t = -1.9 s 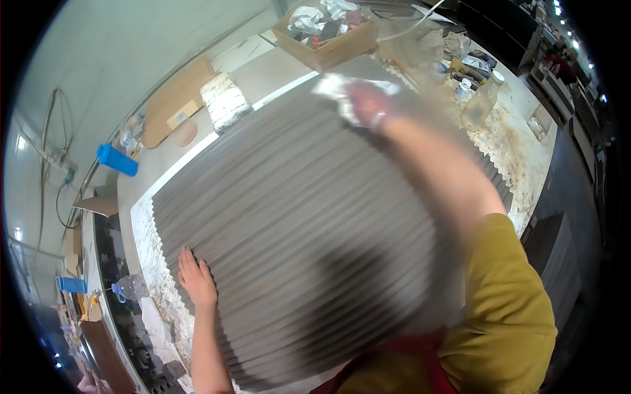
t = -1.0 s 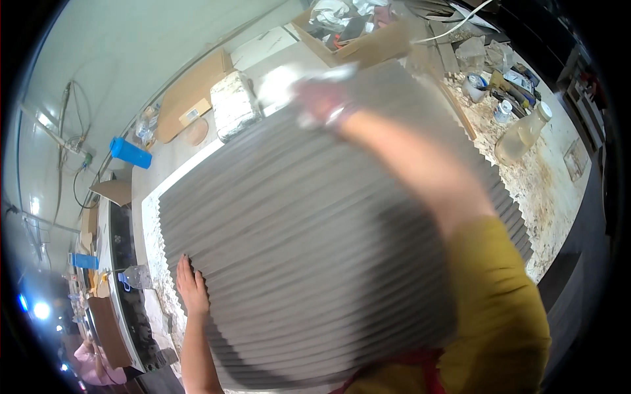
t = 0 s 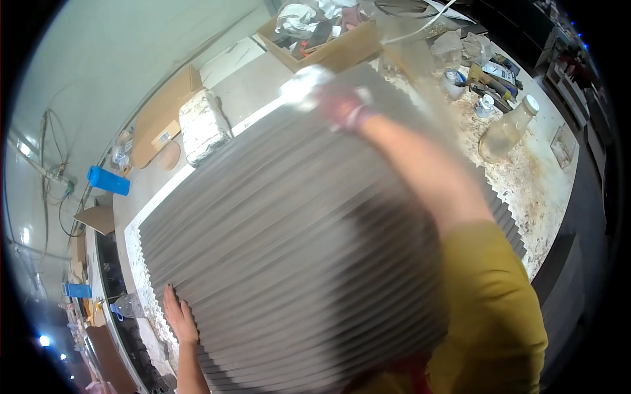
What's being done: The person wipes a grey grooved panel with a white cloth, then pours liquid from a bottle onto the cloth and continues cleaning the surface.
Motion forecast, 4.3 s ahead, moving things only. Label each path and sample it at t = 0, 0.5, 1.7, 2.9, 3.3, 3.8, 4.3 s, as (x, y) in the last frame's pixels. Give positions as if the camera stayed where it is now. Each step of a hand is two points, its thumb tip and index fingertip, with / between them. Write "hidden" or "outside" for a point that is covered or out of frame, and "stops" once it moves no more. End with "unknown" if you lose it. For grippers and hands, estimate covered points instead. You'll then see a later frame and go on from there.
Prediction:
white cloth: (310, 89) (365, 75) (444, 245) (489, 209) (361, 349) (219, 387) (478, 243)
right hand: (322, 110)/(311, 97) (374, 86)/(371, 77) (453, 266)/(457, 238) (498, 219)/(496, 198) (392, 356)/(378, 343) outside (484, 259)/(483, 243)

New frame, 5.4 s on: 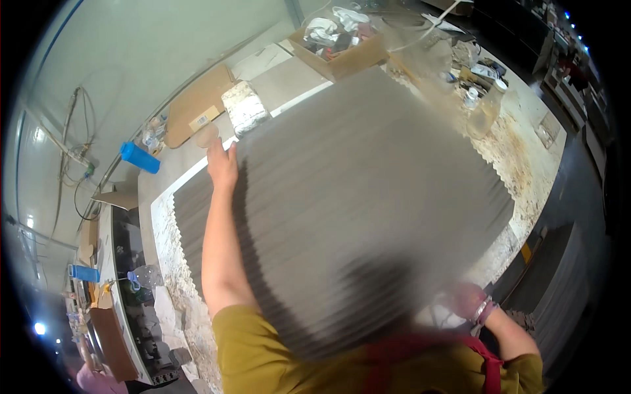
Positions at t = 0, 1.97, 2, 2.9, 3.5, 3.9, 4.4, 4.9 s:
white cloth: (439, 313) (508, 147) (504, 149) (298, 222) (369, 132) (304, 156) (337, 208) (354, 264)
grey grooved panel: (340, 207) (360, 216) (363, 213) (328, 237) stops
left hand: (233, 145)/(218, 139) (271, 174)/(257, 168) (275, 171)/(261, 165) (264, 184)/(250, 176) (370, 164)/(345, 135) (299, 193)/(300, 182) (347, 247)/(349, 222) (349, 301)/(349, 278)
right hand: (439, 303)/(448, 298) (486, 180)/(485, 169) (511, 177)/(512, 168) (328, 229)/(307, 221) (380, 127)/(369, 130) (442, 203)/(436, 177) (444, 194)/(437, 170) (437, 190)/(428, 168)

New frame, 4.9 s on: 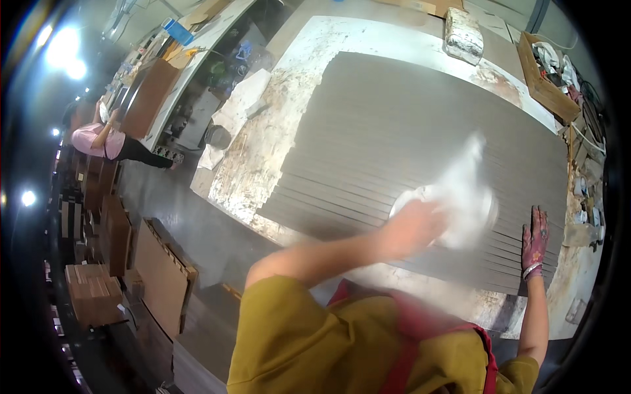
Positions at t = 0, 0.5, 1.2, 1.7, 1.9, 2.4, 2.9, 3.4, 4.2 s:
white cloth: (458, 202) (401, 149) (509, 286) (540, 351) (521, 327) (527, 308) (514, 316) (517, 328) (525, 335)
grey grooved panel: (419, 163) (419, 163) (419, 163) (419, 163) (419, 163) (474, 180) (491, 195) (531, 240) (531, 240)
left hand: (426, 224)/(442, 208) (380, 209)/(394, 193) (416, 298)/(442, 268) (400, 269)/(425, 240) (417, 226)/(433, 196) (521, 104)/(519, 87) (529, 129)/(513, 120) (538, 149)/(542, 139) (543, 302)/(539, 303)
right hand: (527, 228)/(536, 208) (525, 227)/(534, 212) (517, 313)/(506, 292) (539, 357)/(534, 353) (532, 325)/(524, 323) (549, 298)/(551, 295) (546, 273)/(543, 268) (544, 318)/(544, 319) (513, 383)/(522, 376)

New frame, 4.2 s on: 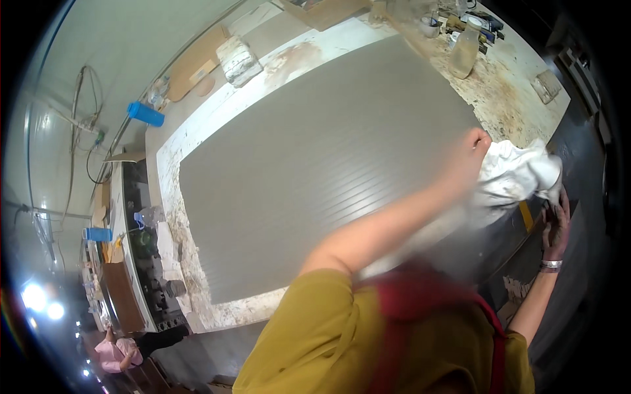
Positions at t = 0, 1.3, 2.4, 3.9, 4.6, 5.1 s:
white cloth: (515, 175) (515, 143) (526, 138) (513, 145) (545, 164) (455, 138)
clear plastic bottle with white cap: (465, 49) (465, 49) (497, 100) (505, 103) (473, 66) (479, 65)
left hand: (485, 142)/(484, 147) (524, 137)/(525, 130) (480, 101)/(491, 81) (496, 98)/(511, 105) (482, 79)/(468, 58) (363, 258)/(354, 205)
right hand: (562, 207)/(564, 190) (543, 177)/(547, 150) (538, 142)/(530, 128) (532, 149)/(522, 135) (558, 175)/(549, 158) (453, 152)/(452, 145)

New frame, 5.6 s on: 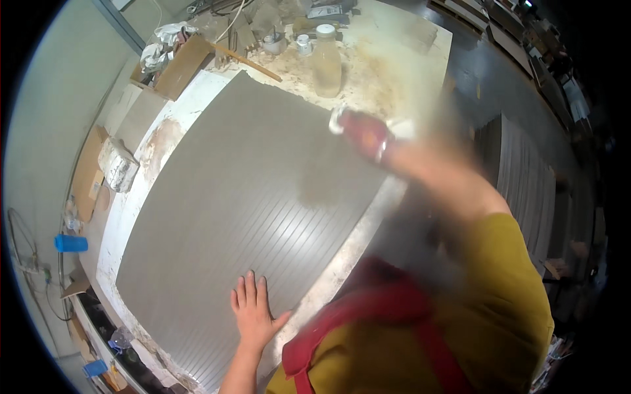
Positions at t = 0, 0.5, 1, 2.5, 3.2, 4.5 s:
white cloth: (360, 126) (308, 185) (342, 144) (362, 135) (384, 139) (360, 134)
left hand: (292, 312)/(258, 280) (286, 326)/(264, 300) (280, 323)/(266, 300) stops
right hand: (349, 129)/(347, 123) (317, 190)/(309, 182) (337, 151)/(335, 146) (374, 155)/(372, 148) (383, 163)/(381, 158) (386, 157)/(385, 151)

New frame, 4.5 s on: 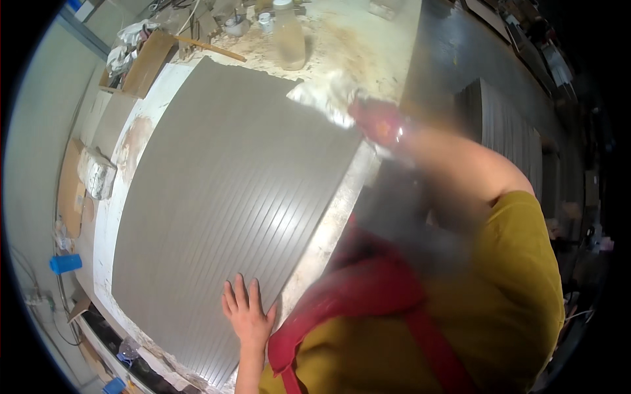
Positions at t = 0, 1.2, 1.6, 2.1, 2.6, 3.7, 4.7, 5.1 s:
white cloth: (330, 100) (314, 137) (345, 125) (346, 110) (264, 185) (353, 102) (343, 59) (355, 19)
left hand: (274, 306)/(252, 283) (272, 306)/(250, 286) (272, 303)/(249, 282) (275, 303)/(254, 281) (265, 323)/(226, 307) (250, 231)/(236, 209) (300, 27)/(318, 27) (282, 42)/(281, 42)
right hand: (360, 121)/(359, 115) (328, 147)/(328, 146) (337, 125)/(333, 123) (335, 91)/(334, 88) (266, 199)/(259, 185) (346, 66)/(326, 68) (378, 55)/(355, 51) (367, 11)/(351, 5)

